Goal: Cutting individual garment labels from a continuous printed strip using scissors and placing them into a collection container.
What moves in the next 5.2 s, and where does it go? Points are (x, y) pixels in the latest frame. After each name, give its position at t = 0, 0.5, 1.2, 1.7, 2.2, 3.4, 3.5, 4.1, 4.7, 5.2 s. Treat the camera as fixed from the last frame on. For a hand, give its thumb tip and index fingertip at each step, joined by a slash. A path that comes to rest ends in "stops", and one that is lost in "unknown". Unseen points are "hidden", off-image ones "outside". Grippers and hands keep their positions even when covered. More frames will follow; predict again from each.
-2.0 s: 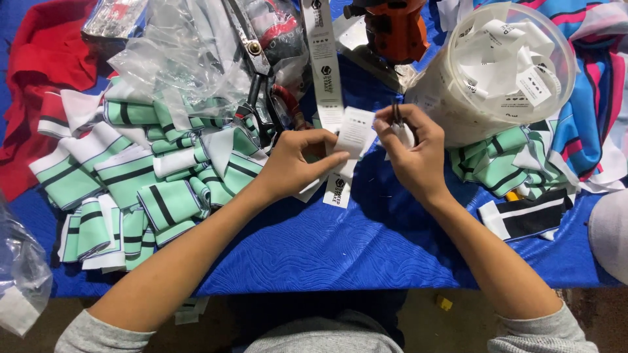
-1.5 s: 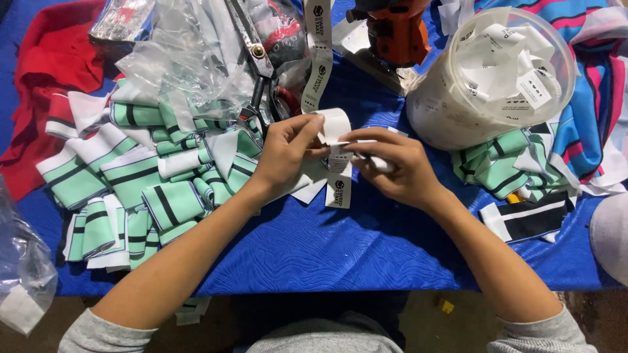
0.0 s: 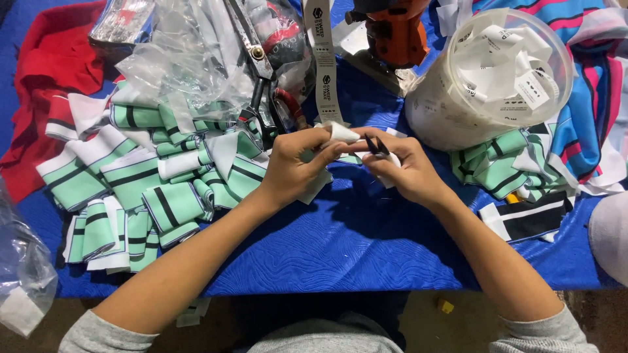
small thread snips with white grip: (383, 155) (397, 148) (557, 92) (503, 68) (536, 67) (368, 154) (367, 154) (374, 147) (393, 139) (397, 142)
long white printed label strip: (325, 69) (325, 69) (329, 79) (333, 84) (333, 96) (336, 98) (335, 97) (341, 96) (353, 88) (358, 83)
single white printed garment label: (339, 135) (344, 129) (494, 82) (476, 70) stops
left hand: (344, 143)/(336, 155) (335, 138)/(334, 111) (343, 166)/(341, 152) (352, 165)/(346, 166) (361, 203)/(362, 194) (342, 177)/(335, 128) (340, 174)/(333, 126) (339, 156)/(348, 127) (339, 134)/(340, 134) (363, 156)/(349, 112)
right hand: (363, 162)/(348, 151) (378, 144)/(363, 144) (539, 80)/(525, 74) (481, 75)/(482, 93) (514, 53)/(517, 38) (353, 160)/(357, 149) (351, 162)/(358, 144) (353, 149)/(363, 136) (360, 132)/(361, 130) (362, 142)/(364, 141)

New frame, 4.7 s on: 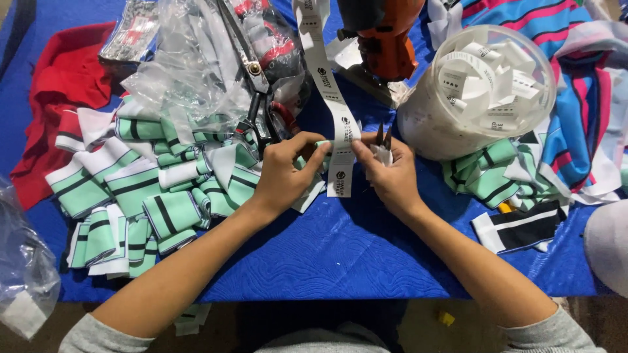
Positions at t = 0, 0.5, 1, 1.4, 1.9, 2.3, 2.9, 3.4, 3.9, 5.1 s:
small thread snips with white grip: (383, 149) (386, 152) (380, 179) (374, 174) (371, 164) (373, 170) (376, 185) (373, 184) (371, 183) hidden
long white printed label strip: (336, 103) (338, 99) (326, 105) (326, 106) (320, 102) (326, 107) (337, 111) stops
left hand: (330, 145)/(331, 144) (351, 166)/(338, 124) (332, 156)/(336, 147) (342, 165)/(344, 146) (333, 155)/(330, 133) (335, 159)/(337, 140) (344, 182)/(354, 157) stops
right hand: (351, 143)/(352, 141) (353, 152)/(355, 152) (341, 181)/(342, 180) (344, 178)/(344, 177) (371, 144)/(346, 147) (362, 161)/(347, 153) (363, 177)/(349, 190) (357, 175)/(364, 201) (355, 173)/(368, 201) (357, 177)/(353, 195)

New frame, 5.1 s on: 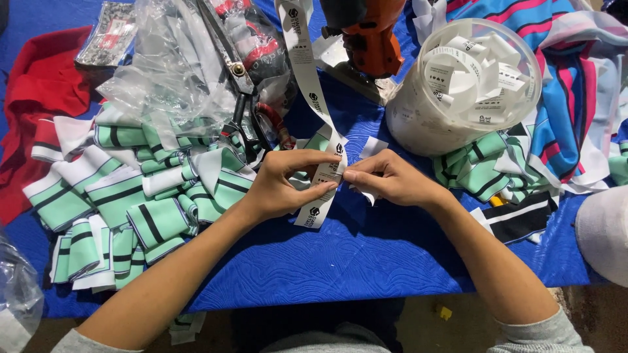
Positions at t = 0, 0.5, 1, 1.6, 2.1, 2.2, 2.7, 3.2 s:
right hand: (347, 177)/(344, 195) (349, 176)/(338, 187) (347, 177)/(334, 183) (343, 176)/(342, 195) (339, 175)/(347, 199) stops

